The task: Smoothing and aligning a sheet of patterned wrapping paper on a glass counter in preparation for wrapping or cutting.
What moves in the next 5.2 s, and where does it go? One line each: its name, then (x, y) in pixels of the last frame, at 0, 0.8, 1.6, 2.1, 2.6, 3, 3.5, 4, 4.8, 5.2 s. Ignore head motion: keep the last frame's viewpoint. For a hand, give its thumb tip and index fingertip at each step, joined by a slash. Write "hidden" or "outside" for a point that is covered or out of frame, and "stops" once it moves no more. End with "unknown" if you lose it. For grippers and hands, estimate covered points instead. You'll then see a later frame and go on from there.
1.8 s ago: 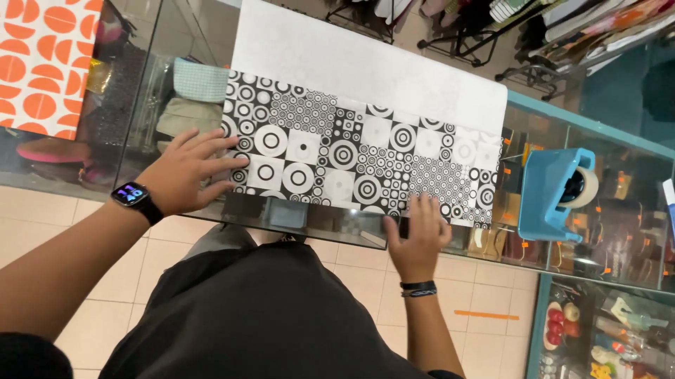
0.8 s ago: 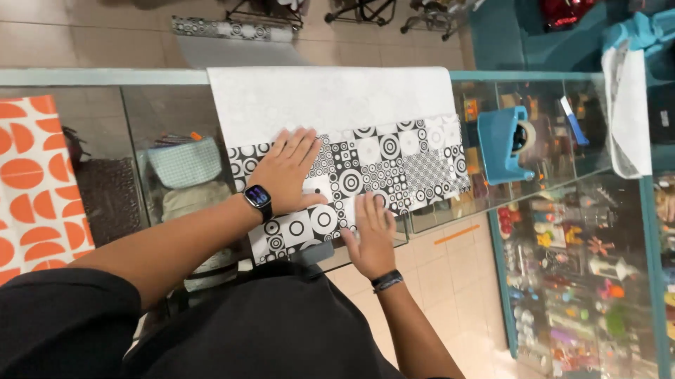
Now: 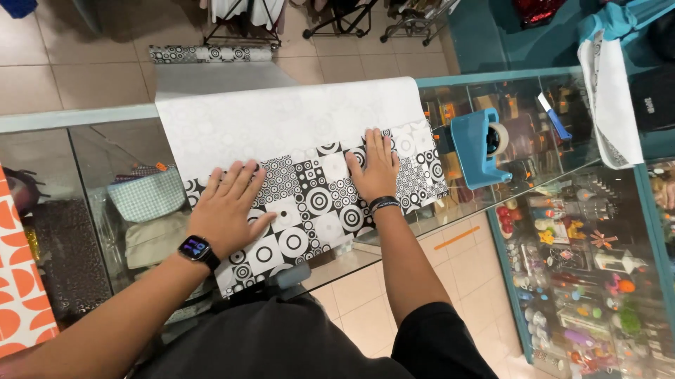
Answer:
black-and-white patterned wrapping paper: (304, 165) (325, 171) (336, 179) (332, 196) (335, 212) (332, 248) (327, 265) (325, 218) (332, 169) (326, 157)
left hand: (276, 217)/(263, 172) (254, 213)/(211, 179) (358, 193)/(336, 159) (363, 221)/(339, 184) (368, 248)/(346, 199) (349, 290)/(344, 252) (230, 315)/(238, 301) (203, 318)/(203, 286) (236, 269)/(227, 264) (285, 193)/(268, 176)
right hand: (346, 154)/(369, 131) (397, 156)/(412, 133) (366, 284)/(369, 233) (378, 261)/(369, 258) (391, 282)/(385, 280) (395, 332)/(390, 328) (423, 315)/(420, 312) (398, 194)/(400, 187) (345, 148)/(339, 137) (348, 150)/(337, 137)

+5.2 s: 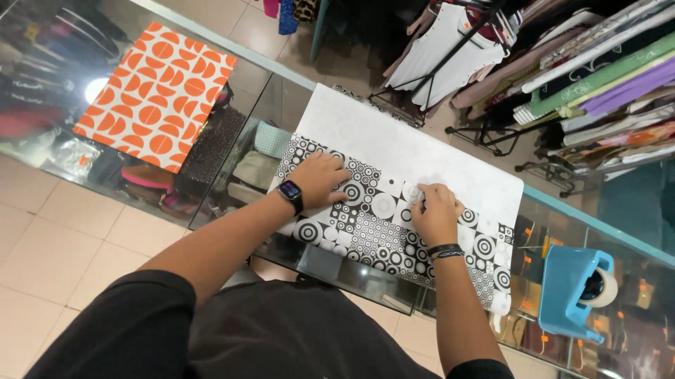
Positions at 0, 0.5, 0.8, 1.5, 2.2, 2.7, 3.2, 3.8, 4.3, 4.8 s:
black-and-white patterned wrapping paper: (399, 195) (380, 176) (370, 166) (365, 162) (366, 161) (371, 164) (368, 160) (380, 175) (378, 173) (377, 170)
left hand: (349, 199)/(345, 179) (356, 182)/(368, 174) (371, 173)/(369, 173) (367, 170)/(372, 178) (365, 181)/(373, 185) (371, 198)/(381, 180) (374, 198)/(377, 183) (368, 204)/(379, 188) (357, 187)/(374, 174) (357, 177)/(375, 168)
right hand: (421, 203)/(419, 189) (308, 219)/(328, 202) (253, 226)/(285, 198) (239, 229)/(276, 201) (242, 221)/(266, 203) (244, 217)/(289, 193) (248, 191)/(270, 179) (356, 203)/(377, 200) (349, 232)/(387, 219) (356, 210)/(382, 193)

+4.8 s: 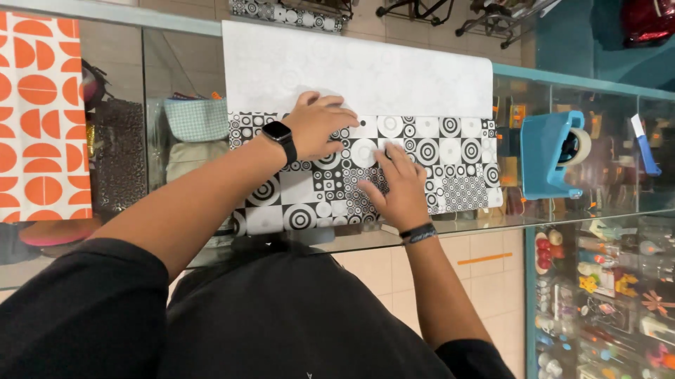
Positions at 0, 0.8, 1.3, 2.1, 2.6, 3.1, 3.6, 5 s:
black-and-white patterned wrapping paper: (361, 128) (380, 130) (380, 134) (376, 130) (375, 131) (368, 133) (360, 132) (382, 131)
left hand: (341, 146)/(355, 126) (371, 161)/(360, 123) (377, 188)/(361, 123) (380, 185)/(366, 125) (378, 171)/(364, 124) (377, 167)/(367, 121) (393, 149)/(382, 114) (397, 167)/(387, 131)
right hand: (357, 184)/(375, 152) (371, 154)/(381, 118) (369, 201)/(369, 167) (466, 223)/(493, 197) (370, 264)/(389, 209) (266, 278)/(263, 230) (230, 279)/(233, 231) (368, 256)/(390, 212)

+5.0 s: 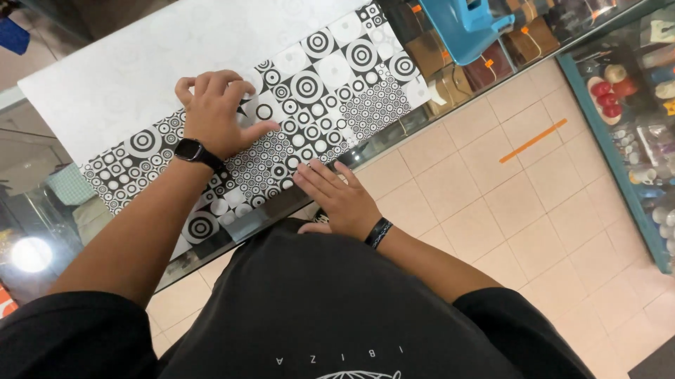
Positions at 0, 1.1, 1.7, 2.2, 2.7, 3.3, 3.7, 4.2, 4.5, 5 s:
black-and-white patterned wrapping paper: (232, 100) (240, 101) (217, 117) (212, 129) (197, 113) (209, 99) (225, 97) (226, 95) (226, 96) (226, 101)
left hand: (278, 126)/(250, 94) (278, 144)/(258, 102) (281, 119)/(257, 97) (279, 99)/(263, 101) (248, 132)/(220, 101) (217, 150)/(165, 120) (217, 147)/(170, 118) (211, 138)/(181, 113) (212, 142)/(193, 114) (216, 143)/(181, 113)
right hand: (297, 229)/(295, 176) (345, 182)/(367, 128) (212, 283)/(206, 234) (156, 310)/(154, 265) (168, 291)/(157, 266) (284, 150)/(294, 131) (269, 129)/(279, 98) (219, 191)/(214, 140) (216, 185)/(220, 130) (221, 190)/(219, 135)

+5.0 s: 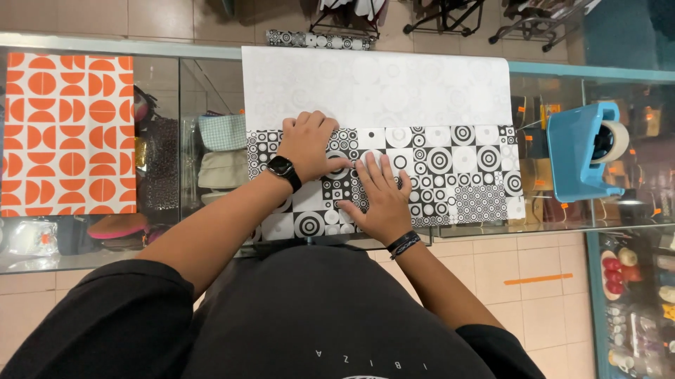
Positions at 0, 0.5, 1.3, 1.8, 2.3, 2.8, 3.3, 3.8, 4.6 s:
black-and-white patterned wrapping paper: (380, 140) (379, 141) (364, 136) (364, 135) (361, 149) (356, 145) (362, 144) (366, 136) (388, 142)
left hand: (350, 165)/(335, 129) (351, 164)/(336, 130) (346, 202)/(355, 164) (351, 194)/(361, 156) (356, 189)/(367, 153) (354, 195)/(368, 149) (348, 198)/(364, 151) (344, 198)/(362, 154) (347, 205)/(360, 151)
right hand: (337, 203)/(357, 161) (337, 204)/(358, 161) (445, 229)/(481, 204) (413, 225)/(455, 199) (242, 278)/(270, 227) (234, 274)/(262, 226) (355, 246)/(397, 222) (454, 222)/(494, 211) (500, 221)/(510, 214)

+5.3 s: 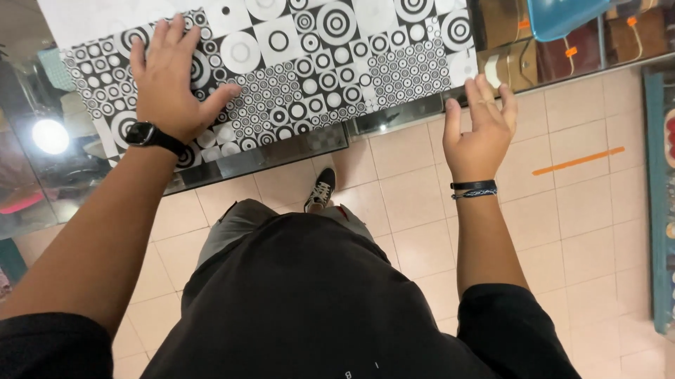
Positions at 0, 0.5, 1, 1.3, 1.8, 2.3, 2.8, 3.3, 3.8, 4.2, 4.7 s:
black-and-white patterned wrapping paper: (269, 42) (265, 66) (248, 32) (231, 7) (225, 17) (236, 11) (272, 84) (286, 124) (269, 138) (228, 113) (224, 54)
left hand: (241, 84)/(198, 28) (235, 66)/(196, 35) (287, 66)/outside (280, 77)/outside (271, 62)/outside (304, 59)/outside (333, 138)/(310, 67) (343, 193)/(328, 123) (304, 194)/(320, 167) (237, 179)/(265, 168) (156, 136)/(190, 140)
right hand: (452, 101)/(467, 81) (368, 103)/(377, 79) (295, 151)/(309, 97) (296, 163)/(305, 114) (309, 148)/(304, 123) (312, 141)/(311, 126) (348, 195)/(345, 196) (363, 245)/(364, 250) (371, 261)/(370, 258) (356, 187)/(355, 191) (313, 54)/(304, 24)

